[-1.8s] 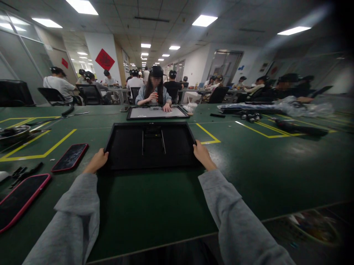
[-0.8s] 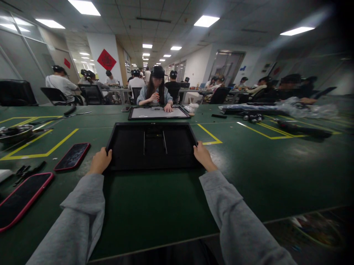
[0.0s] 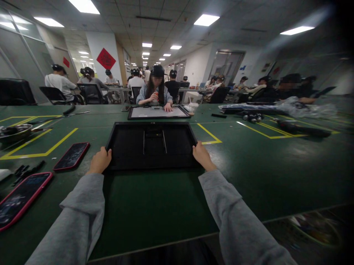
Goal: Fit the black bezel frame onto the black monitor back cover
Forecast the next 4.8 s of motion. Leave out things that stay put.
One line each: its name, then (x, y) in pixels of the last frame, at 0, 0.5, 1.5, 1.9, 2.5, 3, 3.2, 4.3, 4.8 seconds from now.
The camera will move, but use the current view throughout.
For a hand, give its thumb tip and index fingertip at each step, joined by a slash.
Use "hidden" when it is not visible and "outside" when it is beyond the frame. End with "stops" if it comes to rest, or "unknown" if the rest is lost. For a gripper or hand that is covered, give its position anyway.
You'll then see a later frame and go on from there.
black bezel frame: (152, 146) (152, 146) (151, 129) (150, 134) (152, 131) (152, 131) (152, 130) (153, 135) (148, 139)
left hand: (111, 151)/(106, 152) (111, 150)/(106, 152) (99, 141)/(96, 136) (103, 142)/(98, 137) (108, 146)/(105, 142) (108, 147)/(104, 143) (108, 146)/(104, 143) (109, 146)/(108, 143) (102, 143)/(101, 142)
right hand: (194, 147)/(196, 143) (195, 147)/(196, 144) (207, 137)/(211, 130) (204, 136)/(207, 131) (199, 140)/(199, 137) (199, 140)/(199, 137) (199, 139)/(199, 138) (202, 138)/(200, 139) (195, 139)/(195, 141)

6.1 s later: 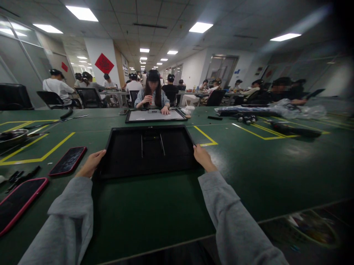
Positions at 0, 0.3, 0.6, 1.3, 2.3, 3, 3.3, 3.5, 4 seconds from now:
black bezel frame: (149, 150) (149, 150) (150, 150) (151, 150) (162, 149) (187, 144) (200, 142) (207, 140) (208, 139)
black monitor back cover: (151, 150) (151, 150) (151, 150) (151, 150) (162, 149) (187, 144) (200, 142) (207, 140) (208, 139)
left hand: (107, 151)/(108, 152) (107, 152)/(108, 152) (107, 151)/(108, 151) (115, 150)/(109, 138) (123, 153)/(122, 147) (154, 161)/(157, 149) (139, 159)/(142, 150) (123, 156)/(125, 149) (123, 157)/(125, 151)
right hand: (194, 147)/(196, 149) (194, 147)/(195, 148) (194, 146)/(195, 148) (188, 144)/(195, 136) (179, 145)/(179, 139) (161, 160)/(156, 149) (172, 153)/(170, 143) (179, 150)/(181, 145) (181, 147)/(184, 152)

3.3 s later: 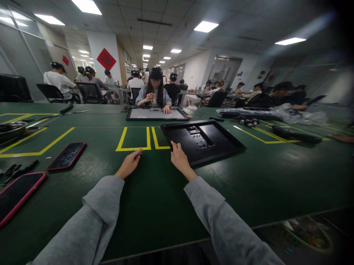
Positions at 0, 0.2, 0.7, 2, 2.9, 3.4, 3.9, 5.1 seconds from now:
black bezel frame: (201, 143) (209, 141) (209, 140) (213, 141) (202, 145) (194, 146) (193, 146) (166, 151)
black monitor back cover: (201, 143) (209, 141) (209, 140) (208, 141) (199, 145) (191, 146) (191, 146) (161, 150)
left hand: (139, 157)/(142, 148) (123, 153)/(125, 146) (122, 154)/(125, 149) (124, 156)/(127, 152) (130, 157)/(134, 152) (152, 162)/(153, 154) (159, 157)/(157, 151) (115, 153)/(114, 151)
right hand: (173, 152)/(171, 143) (180, 150)/(181, 145) (182, 147)/(185, 152) (184, 146)/(190, 136) (169, 159)/(166, 148) (158, 162)/(156, 153) (163, 157)/(157, 151) (187, 145)/(182, 140)

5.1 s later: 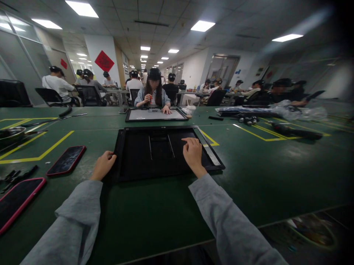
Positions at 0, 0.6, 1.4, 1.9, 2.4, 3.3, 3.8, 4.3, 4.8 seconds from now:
black bezel frame: (166, 152) (163, 152) (151, 151) (154, 151) (155, 151) (152, 150) (151, 135) stops
black monitor back cover: (161, 152) (160, 151) (150, 151) (152, 151) (154, 151) (151, 150) stops
left hand: (115, 155)/(114, 154) (116, 154)/(114, 148) (105, 152)/(106, 147) (109, 152)/(110, 150) (110, 153)/(112, 148) (110, 153)/(108, 147) (98, 146)/(88, 135) (95, 147)/(87, 139) (95, 148)/(92, 141)
right hand: (187, 146)/(182, 141) (206, 149)/(210, 146) (196, 147)/(198, 144) (199, 147)/(202, 145) (201, 148)/(203, 146) (197, 147)/(198, 145) (205, 138)/(206, 134) stops

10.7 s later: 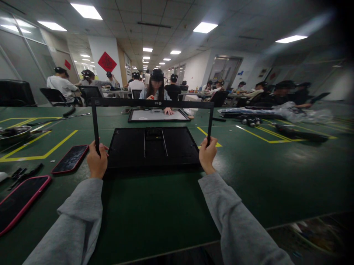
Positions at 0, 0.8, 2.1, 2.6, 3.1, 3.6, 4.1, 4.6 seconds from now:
black bezel frame: (153, 136) (154, 137) (153, 140) (153, 141) (153, 141) (153, 143) (152, 147) (153, 149)
left hand: (102, 146)/(99, 140) (104, 146)/(102, 141) (107, 147)/(106, 143) (107, 147)/(107, 144) (108, 147)/(107, 144) (108, 148)/(107, 144) (110, 150)/(108, 148) (111, 152)/(107, 149)
right hand: (207, 139)/(207, 138) (206, 140)/(206, 138) (202, 141)/(202, 140) (201, 141)/(201, 140) (201, 142)/(200, 140) (200, 143)/(199, 141) (197, 147)/(196, 144) (197, 149)/(197, 144)

